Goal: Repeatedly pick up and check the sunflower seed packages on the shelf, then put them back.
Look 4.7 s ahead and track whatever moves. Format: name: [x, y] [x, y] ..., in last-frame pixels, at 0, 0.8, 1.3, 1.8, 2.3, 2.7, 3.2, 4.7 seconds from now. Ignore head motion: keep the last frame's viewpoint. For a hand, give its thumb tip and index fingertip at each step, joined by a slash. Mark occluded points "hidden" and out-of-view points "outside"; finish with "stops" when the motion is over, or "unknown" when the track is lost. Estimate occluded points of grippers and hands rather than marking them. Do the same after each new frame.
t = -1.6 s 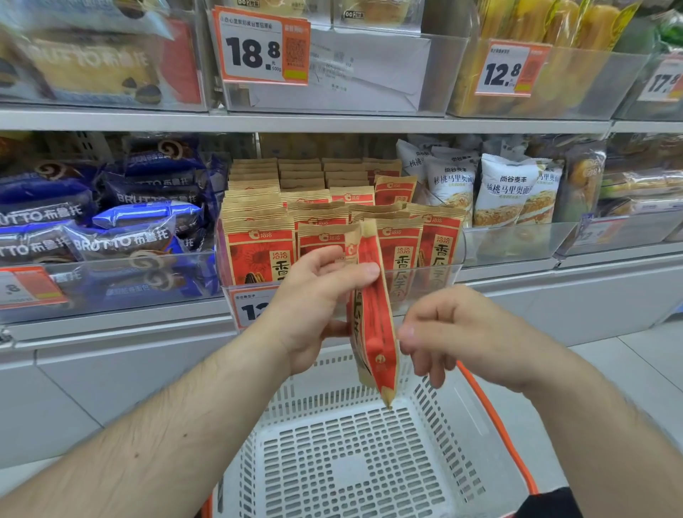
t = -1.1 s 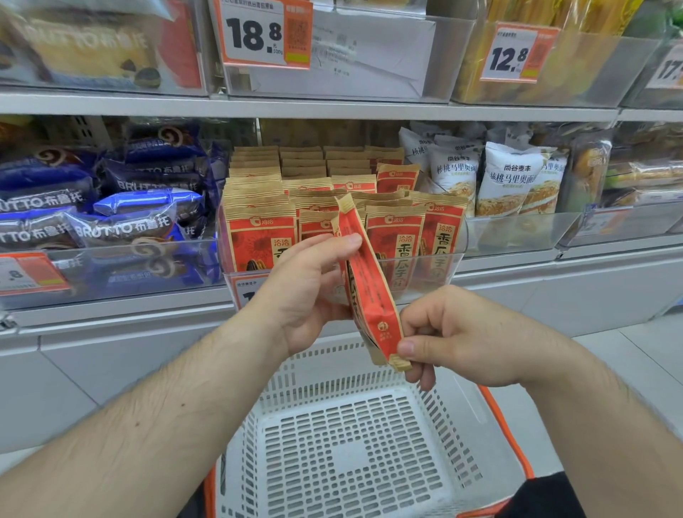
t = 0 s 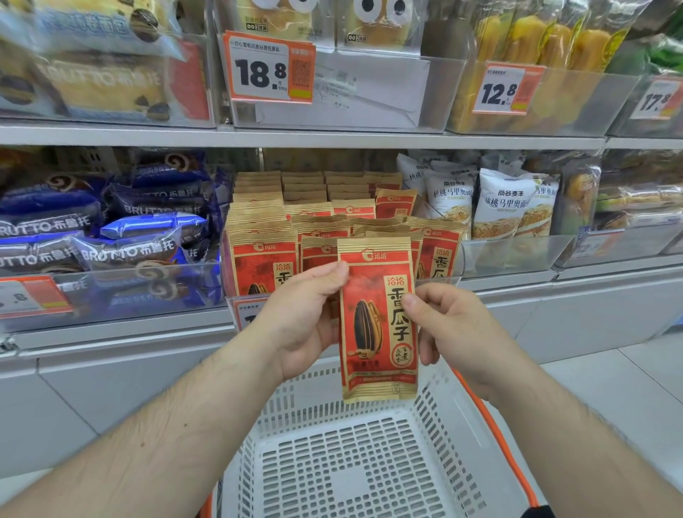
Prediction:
red and tan sunflower seed packet: [377, 318] [405, 265] [419, 129] [366, 194] [357, 214] stops
left hand: [347, 266]/[373, 270] [338, 214]/[364, 207] [340, 194]/[341, 175] [343, 232]/[332, 207] [343, 225]/[331, 202] [344, 225]/[331, 202] [342, 224]/[330, 204] [338, 229]/[327, 207]
right hand: [402, 295]/[394, 310] [438, 263]/[430, 263] [447, 128]/[443, 122] [378, 184]/[371, 183] [370, 224]/[379, 220] [362, 224]/[372, 211] [357, 224]/[353, 215] [379, 158]/[386, 173]

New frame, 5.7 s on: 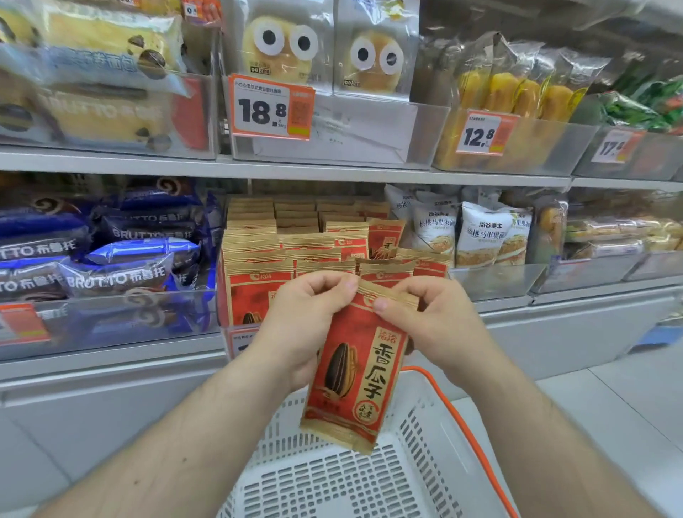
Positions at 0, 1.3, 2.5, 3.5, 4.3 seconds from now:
red and tan sunflower seed packet: [360, 365] [384, 353] [378, 316] [384, 388] [369, 340]
left hand: [357, 280]/[366, 284] [362, 303]/[374, 299] [357, 303]/[371, 300] [403, 347]/[411, 360] [370, 295]/[372, 311]
right hand: [374, 299]/[382, 315] [413, 300]/[397, 331] [393, 385]/[387, 332] [394, 330]/[391, 349] [373, 389]/[397, 409]

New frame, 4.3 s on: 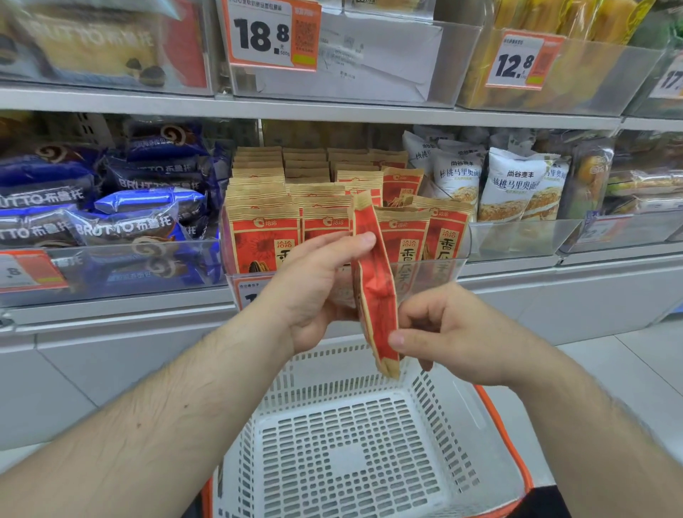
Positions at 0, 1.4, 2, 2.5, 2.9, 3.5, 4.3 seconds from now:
red and tan sunflower seed packet: [376, 286] [381, 302] [386, 325] [380, 299] [389, 269] [375, 282] [396, 342]
left hand: [379, 239]/[381, 256] [349, 233]/[376, 244] [364, 250]/[386, 258] [348, 231]/[376, 245] [364, 252]/[379, 249] [402, 272]/[381, 249] [406, 294]/[418, 311]
right hand: [379, 337]/[404, 357] [379, 311]/[377, 302] [422, 257]/[400, 281] [400, 279]/[386, 300] [403, 314]/[384, 281] [370, 361]/[376, 299] [404, 275]/[402, 301]

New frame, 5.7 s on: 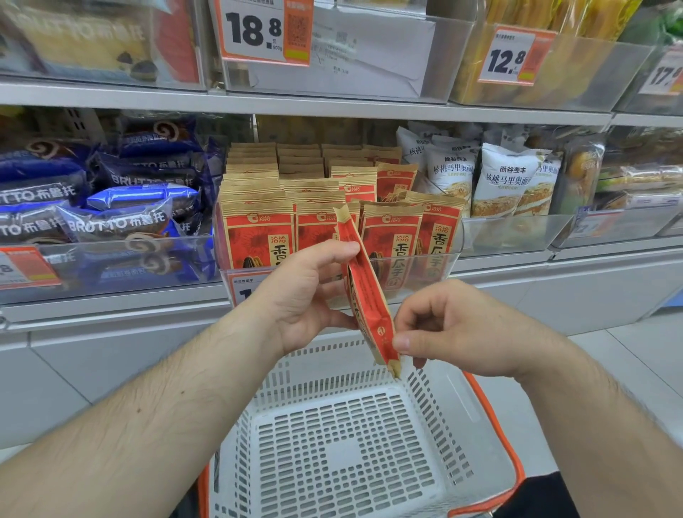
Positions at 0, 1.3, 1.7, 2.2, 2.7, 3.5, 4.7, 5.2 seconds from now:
red and tan sunflower seed packet: [368, 290] [403, 248] [455, 105] [387, 161] [366, 191] [352, 188] hidden hidden
red and tan sunflower seed packet: hidden hidden hidden hidden hidden hidden [380, 197] [405, 144]
left hand: [366, 253]/[368, 258] [349, 189]/[372, 188] [358, 176]/[366, 164] [375, 215]/[377, 197] [372, 212]/[378, 197] [378, 200]/[386, 200] [380, 201]/[379, 206] [381, 212]/[376, 202]
right hand: [386, 339]/[402, 349] [433, 237]/[426, 234] [481, 110]/[481, 99] [400, 146]/[397, 142] [375, 191]/[372, 186] [349, 203]/[350, 191] [369, 181]/[386, 190] [459, 99]/[449, 114]

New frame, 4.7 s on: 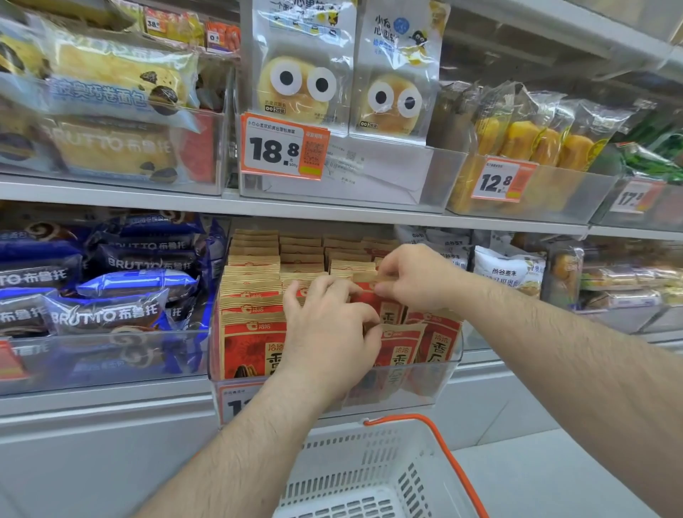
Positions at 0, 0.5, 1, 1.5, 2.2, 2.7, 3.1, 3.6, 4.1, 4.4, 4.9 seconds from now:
red and tan sunflower seed packet: [382, 302] [408, 257] [402, 366] [375, 438] [380, 460] [386, 423] [374, 401] [388, 385] [388, 381] [372, 396] [380, 442]
left hand: [385, 317]/[382, 316] [386, 328]/[380, 313] [365, 285]/[367, 284] [364, 345]/[383, 355] [357, 347]/[381, 359] [365, 366]/[384, 370] [347, 347]/[369, 349] [375, 380]/[389, 364] [379, 404]/[384, 365] [419, 427]/[373, 354] [420, 467]/[392, 388]
right hand: [371, 286]/[388, 295] [459, 223]/[451, 236] [425, 290]/[439, 309] [397, 359]/[393, 368] [415, 359]/[388, 377] [418, 374]/[409, 397] [397, 404]/[389, 419] [413, 459]/[392, 396] [397, 479]/[388, 395] [362, 506]/[368, 420] [413, 384]/[403, 408]

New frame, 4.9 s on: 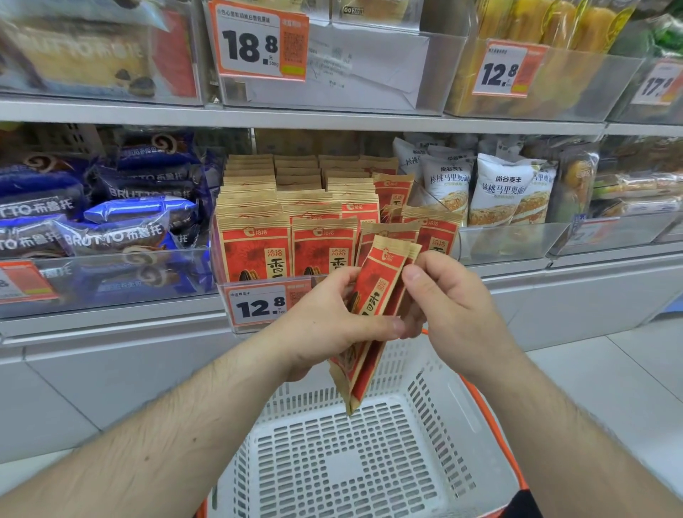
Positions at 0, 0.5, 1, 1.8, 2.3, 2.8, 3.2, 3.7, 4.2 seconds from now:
red and tan sunflower seed packet: [372, 318] [379, 347] [370, 312] [358, 304] [358, 302] [369, 328] [361, 313] [371, 277] [359, 287]
left hand: [406, 331]/[385, 279] [393, 304]/[400, 318] [381, 281]/[381, 260] [366, 278]/[372, 250] [339, 239]/[360, 236] [353, 245]/[380, 258] [338, 234]/[362, 244] [357, 261]/[370, 251] [391, 277]/[362, 254]
right hand: [402, 266]/[392, 287] [396, 279]/[385, 304] [379, 299]/[393, 327] [367, 334]/[380, 335] [349, 319]/[351, 304] [403, 265]/[390, 293] [378, 292]/[374, 309] [386, 323]/[373, 295] [366, 356]/[369, 305]

